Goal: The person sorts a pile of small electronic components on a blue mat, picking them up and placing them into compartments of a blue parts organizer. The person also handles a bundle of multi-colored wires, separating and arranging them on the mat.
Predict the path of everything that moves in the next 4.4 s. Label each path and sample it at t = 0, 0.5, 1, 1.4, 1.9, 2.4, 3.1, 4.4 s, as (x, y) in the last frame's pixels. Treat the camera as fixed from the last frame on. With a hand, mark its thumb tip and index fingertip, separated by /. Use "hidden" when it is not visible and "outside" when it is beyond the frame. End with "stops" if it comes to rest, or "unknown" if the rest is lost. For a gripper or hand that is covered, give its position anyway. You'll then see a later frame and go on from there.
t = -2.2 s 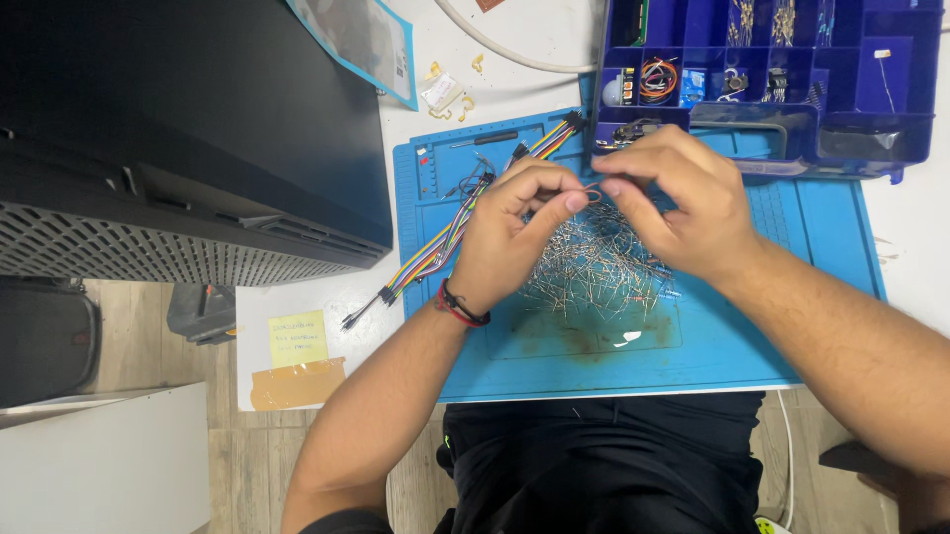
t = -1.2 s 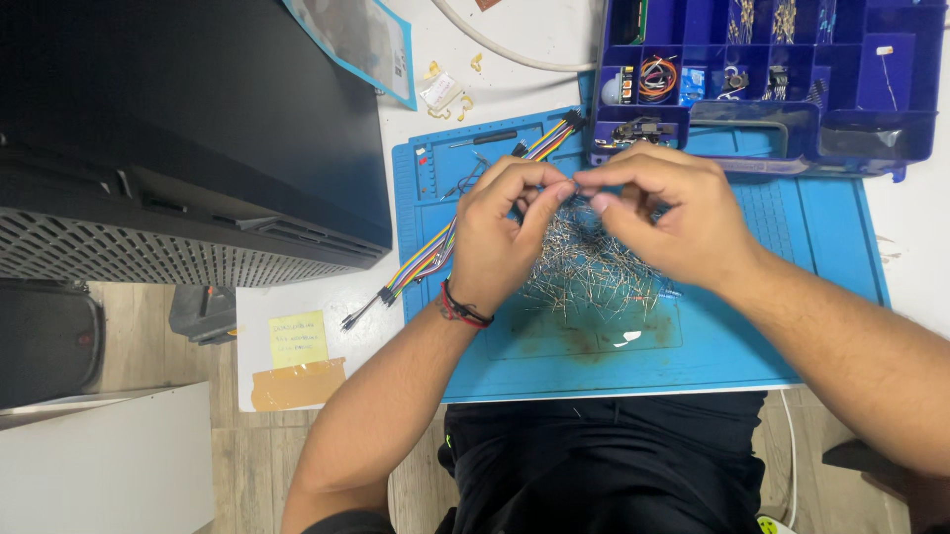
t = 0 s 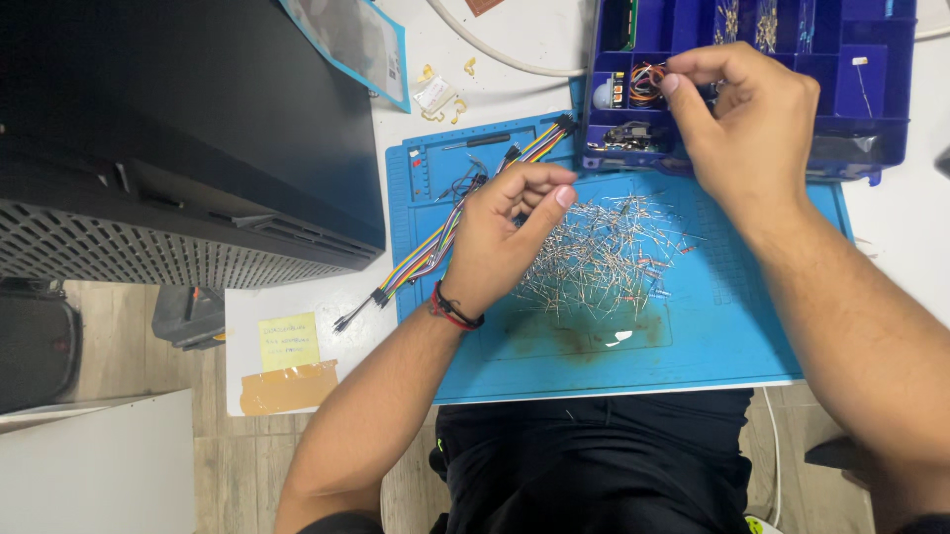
small resistor with wire leads: hidden hidden hidden hidden hidden (578, 220) (591, 205) (604, 212)
left hand: (568, 194)/(574, 181) (546, 188)/(564, 176) (513, 196)/(550, 164) (508, 190)/(541, 197) (485, 179)/(519, 179) (583, 230)/(583, 192) (585, 215)/(586, 201) (587, 216)/(593, 215)
right hand: (673, 75)/(672, 68) (658, 82)/(649, 70) (652, 98)/(649, 72) (562, 310)/(549, 249) (566, 252)/(581, 246) (592, 215)/(587, 214) (589, 212)/(593, 188) (614, 193)/(613, 197)

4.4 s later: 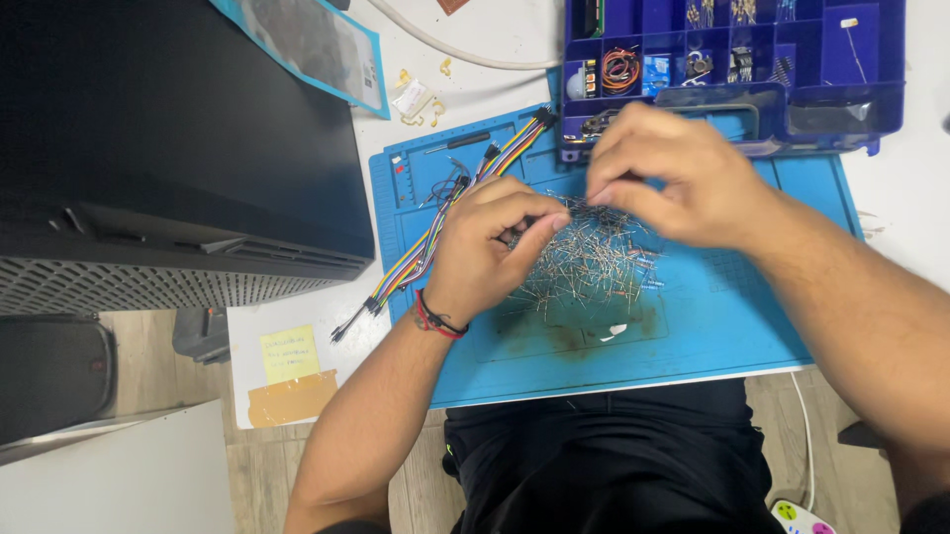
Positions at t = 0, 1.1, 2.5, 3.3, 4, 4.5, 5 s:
small resistor with wire leads: (579, 208) (570, 215) (566, 208) (569, 209) (575, 205) (574, 186) hidden
left hand: (563, 214)/(568, 211) (558, 215)/(566, 209) (553, 209)/(562, 199) (555, 212)/(562, 202) (560, 210)/(559, 205) (527, 189)/(535, 187) (536, 191)/(538, 188)
right hand: (587, 188)/(588, 191) (579, 200)/(580, 204) (573, 194)/(568, 199) (580, 205)/(577, 206) (585, 194)/(591, 197) (603, 173)/(612, 178) outside

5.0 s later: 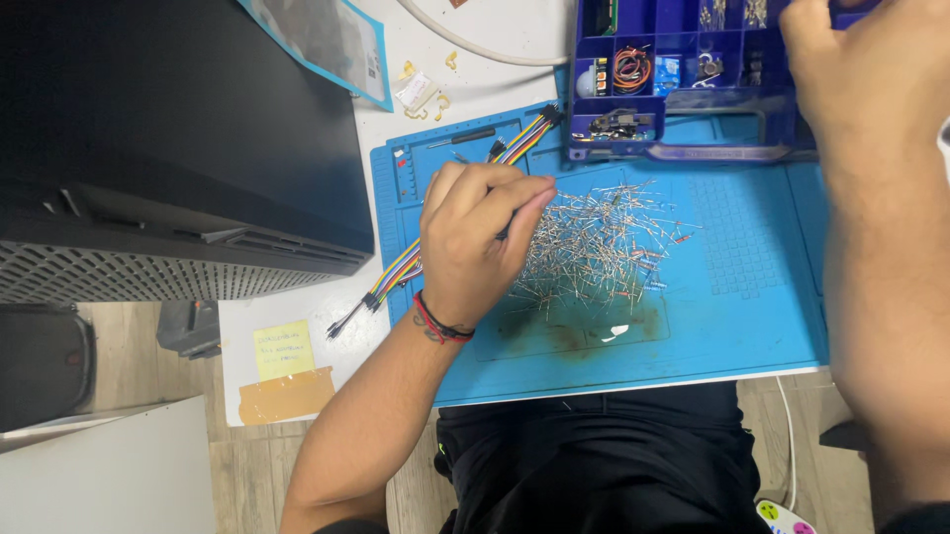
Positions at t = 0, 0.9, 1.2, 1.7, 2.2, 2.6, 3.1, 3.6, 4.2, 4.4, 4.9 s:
small resistor with wire leads: hidden hidden hidden hidden hidden (580, 206) (574, 199) (574, 202) (578, 209) (579, 208) (563, 197)
left hand: (545, 188)/(548, 185) (548, 235)/(576, 203) (550, 239)/(574, 214) (510, 207)/(549, 182) (576, 230)/(564, 202) (575, 213)/(574, 200) (564, 206)/(567, 203) (560, 208)/(563, 206) (567, 211)/(568, 208) (566, 209)/(569, 209) (555, 196)/(554, 193)
right hand: outside/(841, 8) (643, 124)/(642, 127) (632, 139)/(635, 144) (585, 218)/(580, 223) (582, 204)/(586, 206) (588, 184)/(591, 190) (582, 187)/(588, 187) (593, 183)/(590, 195) (591, 200)/(588, 198) (594, 200)/(589, 198) (630, 155)/(642, 143)

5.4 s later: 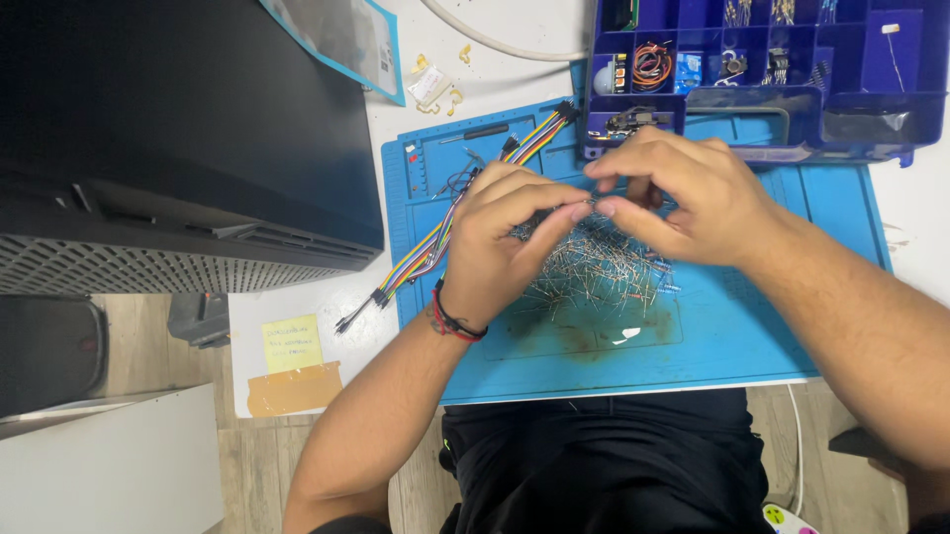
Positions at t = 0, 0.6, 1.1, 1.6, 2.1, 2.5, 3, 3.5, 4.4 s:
small resistor with wire leads: (592, 202) (589, 210) (594, 205) (599, 216) (597, 211) (593, 200) (772, 12) hidden hidden
left hand: (587, 209)/(584, 204) (591, 213)/(586, 195) (593, 213)/(591, 201) (595, 224)/(595, 211) (596, 217)/(596, 206) (591, 207)/(593, 196) (564, 189)/(561, 186) (523, 220)/(561, 193) (558, 241)/(556, 240)
right hand: (600, 201)/(594, 172) (576, 218)/(591, 190) (597, 192)/(602, 199) (609, 197)/(603, 202) (603, 202)/(601, 202) (603, 189)/(604, 190) (761, 21)/(785, 12) outside (604, 212)/(603, 211)

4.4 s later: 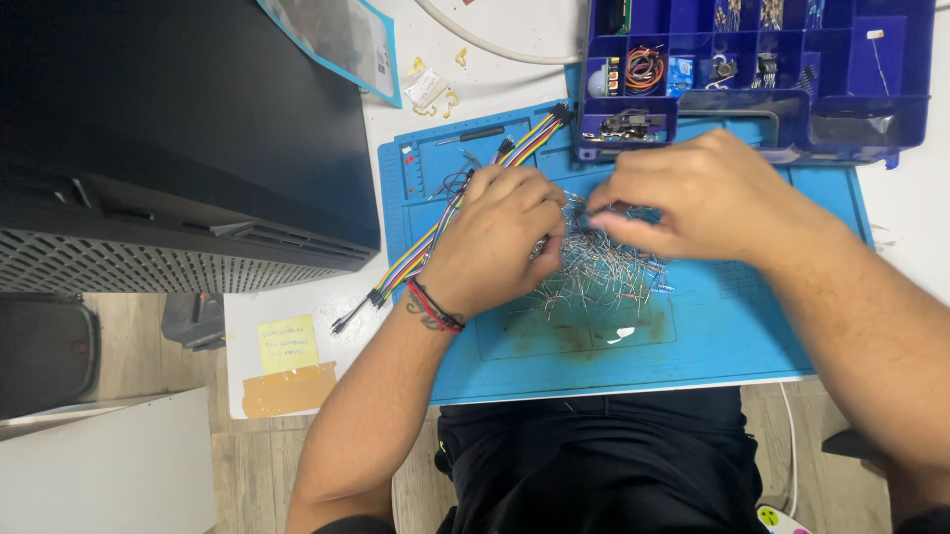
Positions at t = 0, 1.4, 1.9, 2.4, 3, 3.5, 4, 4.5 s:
small blue resistor with wire leads: (583, 217) (584, 197) (581, 202) (577, 202) (582, 198) (589, 204) stops
left hand: (553, 241)/(551, 240) (578, 208)/(575, 198) (568, 201)/(571, 194) (578, 205)/(578, 192) (581, 208)/(584, 192) (577, 207)/(587, 204) (577, 211)/(588, 214) (584, 217)/(588, 199)
right hand: (598, 212)/(597, 211) (586, 185)/(585, 184) (590, 189)/(587, 194) (591, 190)/(590, 192) (590, 187)/(592, 191) (593, 185)/(600, 198) stops

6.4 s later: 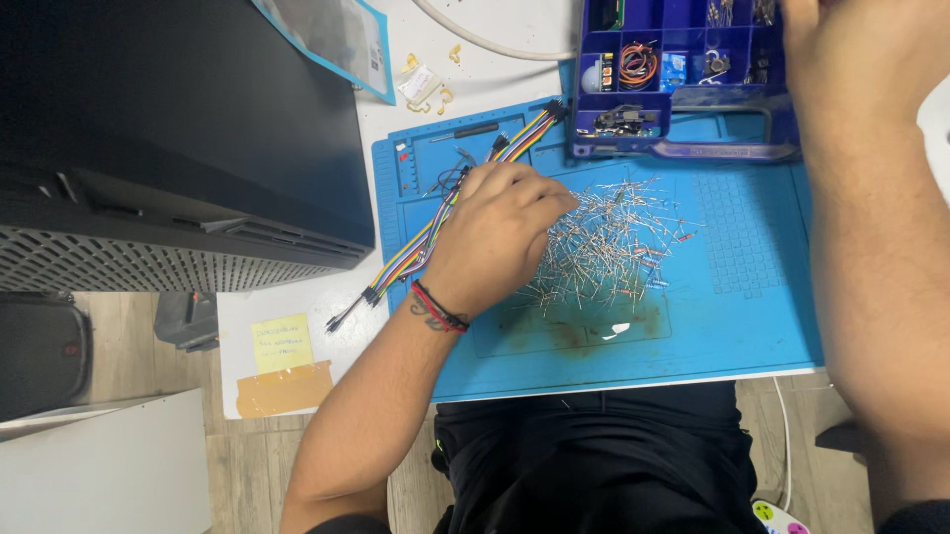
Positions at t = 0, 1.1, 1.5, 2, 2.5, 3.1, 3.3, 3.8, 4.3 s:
left hand: (534, 226)/(574, 206) (610, 242)/(614, 236) (578, 204)/(577, 193) (581, 212)/(577, 192) (572, 207)/(577, 202) (579, 210)/(586, 200) (574, 203)/(584, 194) (572, 191)/(588, 183) (579, 198)/(588, 188)

